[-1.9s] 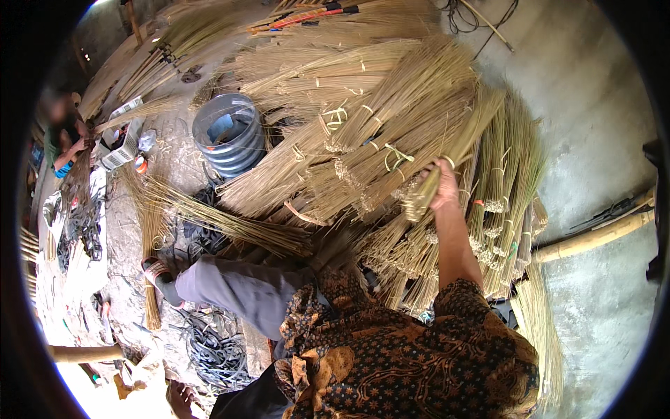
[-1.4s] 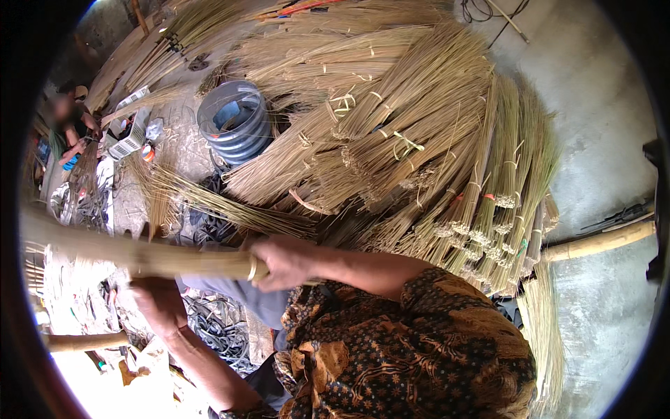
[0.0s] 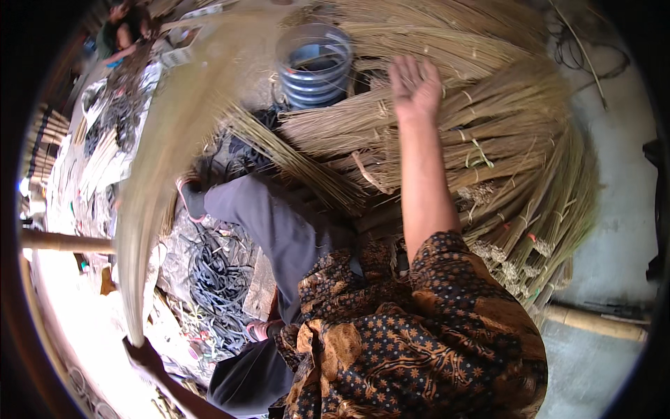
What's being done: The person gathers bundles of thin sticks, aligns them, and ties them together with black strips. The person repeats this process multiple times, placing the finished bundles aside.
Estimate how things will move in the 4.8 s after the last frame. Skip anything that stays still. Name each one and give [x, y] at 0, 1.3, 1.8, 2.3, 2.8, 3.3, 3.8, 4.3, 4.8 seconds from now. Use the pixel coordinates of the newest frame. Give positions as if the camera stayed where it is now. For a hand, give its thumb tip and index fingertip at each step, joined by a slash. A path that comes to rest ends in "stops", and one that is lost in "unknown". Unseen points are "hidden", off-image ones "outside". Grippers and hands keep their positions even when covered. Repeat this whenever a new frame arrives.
bundle of thin sticks: [162, 157] [216, 263] [216, 261] [217, 269] [215, 270] [209, 276] [161, 282] [170, 206] [172, 263]
loose bunch of thin sticks: hidden hidden hidden hidden [223, 248] [191, 191] [282, 138] [242, 156] [242, 156]
left hand: [140, 331]/[130, 330] [246, 273]/[250, 270] [243, 275]/[248, 270] [248, 276]/[253, 274] [245, 275]/[249, 270] [238, 275]/[242, 281] [205, 287]/[211, 295] [244, 272]/[236, 268] [230, 268]/[226, 263]
right hand: [413, 60]/[405, 58] [237, 268]/[245, 267] [239, 267]/[243, 266] [240, 267]/[246, 267] [238, 269]/[243, 269] [213, 218]/[223, 208] [325, 167]/[333, 156] [145, 229]/[151, 222] [175, 302]/[168, 298]

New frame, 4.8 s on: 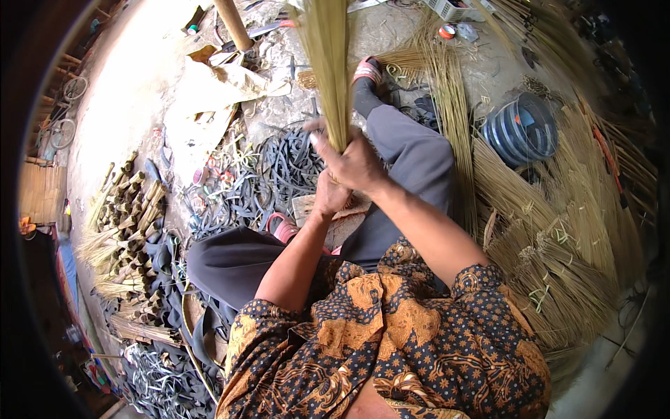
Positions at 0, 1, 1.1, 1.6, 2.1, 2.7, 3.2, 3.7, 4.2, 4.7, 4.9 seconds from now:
bundle of thin sticks: [335, 110] [403, 91] [394, 89] [383, 92] [384, 86] [313, 66] [223, 89] [217, 106] [244, 72] [300, 54] [297, 60]
black rubber strip: hidden hidden hidden hidden hidden hidden hidden hidden [315, 143] [230, 108] [263, 132]
left hand: [356, 169]/[354, 162] [381, 187]/[373, 182] [391, 187]/[382, 183] [382, 180]/[374, 182] [374, 196]/[367, 191] [307, 142]/[300, 143] [236, 130]/[227, 132] [227, 144]/[220, 142] [243, 135]/[233, 136] [263, 141]/[255, 140] [268, 141]/[257, 142]
right hand: [313, 134]/[309, 125] [374, 92]/[370, 76] [361, 110]/[353, 105] [348, 111]/[345, 116] [351, 127]/[350, 131] [343, 104]/[331, 107] [328, 172]/[333, 176] [319, 171]/[324, 174] [318, 156]/[314, 158] [269, 134]/[258, 117] [278, 147]/[276, 131]

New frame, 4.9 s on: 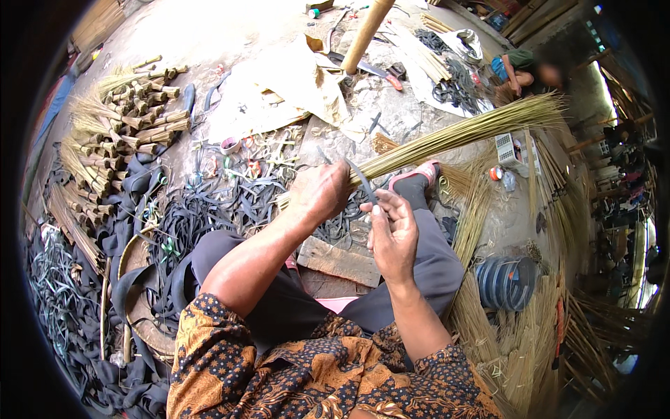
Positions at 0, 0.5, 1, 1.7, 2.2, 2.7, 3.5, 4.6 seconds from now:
bundle of thin sticks: [424, 146] [425, 147] [464, 220] [445, 186] [434, 163] [470, 213] [419, 178] [431, 151]
black rubber strip: [361, 178] [366, 183] [384, 246] [367, 199] [364, 199] [377, 248] [375, 199] [375, 202]
left hand: [351, 185]/[339, 176] [355, 185]/[342, 174] [388, 279]/[373, 269] [364, 218]/[356, 212] [360, 197]/[354, 189] [386, 284]/[381, 279] [361, 205]/[356, 195] [374, 200]/[358, 190]
right hand: [376, 206]/[380, 191] [380, 209]/[385, 192] [384, 232]/[389, 228] [368, 195]/[372, 197] [370, 234]/[366, 242] [389, 237]/[384, 228] [383, 209]/[379, 208] [396, 238]/[390, 247]

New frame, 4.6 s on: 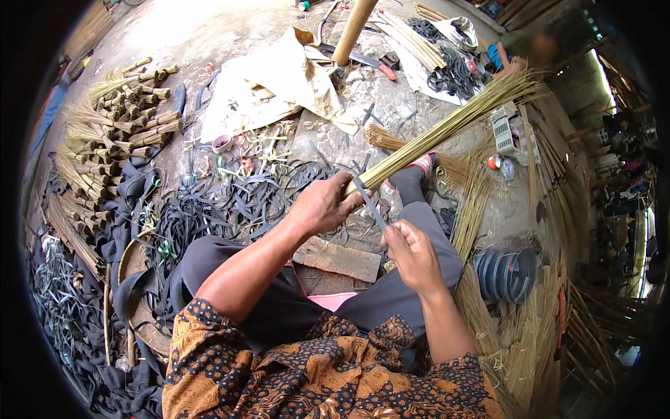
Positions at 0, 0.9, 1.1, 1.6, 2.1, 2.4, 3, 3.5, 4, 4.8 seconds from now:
bundle of thin sticks: [424, 144] [452, 195] [450, 191] [414, 152] [399, 119] [392, 126] [385, 148] [387, 156] [399, 164] [372, 147]
black rubber strip: [366, 199] [380, 218] [375, 214] [377, 192] [372, 171] [371, 168] [376, 168] [378, 170] [389, 178] [368, 222]
left hand: [366, 197]/[349, 186] [380, 230]/[362, 219] [372, 227]/[360, 214] [386, 198]/[375, 195] [375, 173]/[372, 171] [375, 169]/[372, 167] [379, 165]/[378, 170] [383, 170]/[383, 173] [392, 185]/[394, 185] [415, 160]/[403, 165]
right hand: [389, 236]/[383, 245] [396, 218]/[396, 199] [385, 213]/[389, 206] [385, 213]/[393, 215] [380, 196]/[392, 189] [383, 192]/[390, 187] [386, 191]/[394, 182] [387, 191]/[397, 180] [399, 197]/[410, 190] [336, 270]/[344, 269]

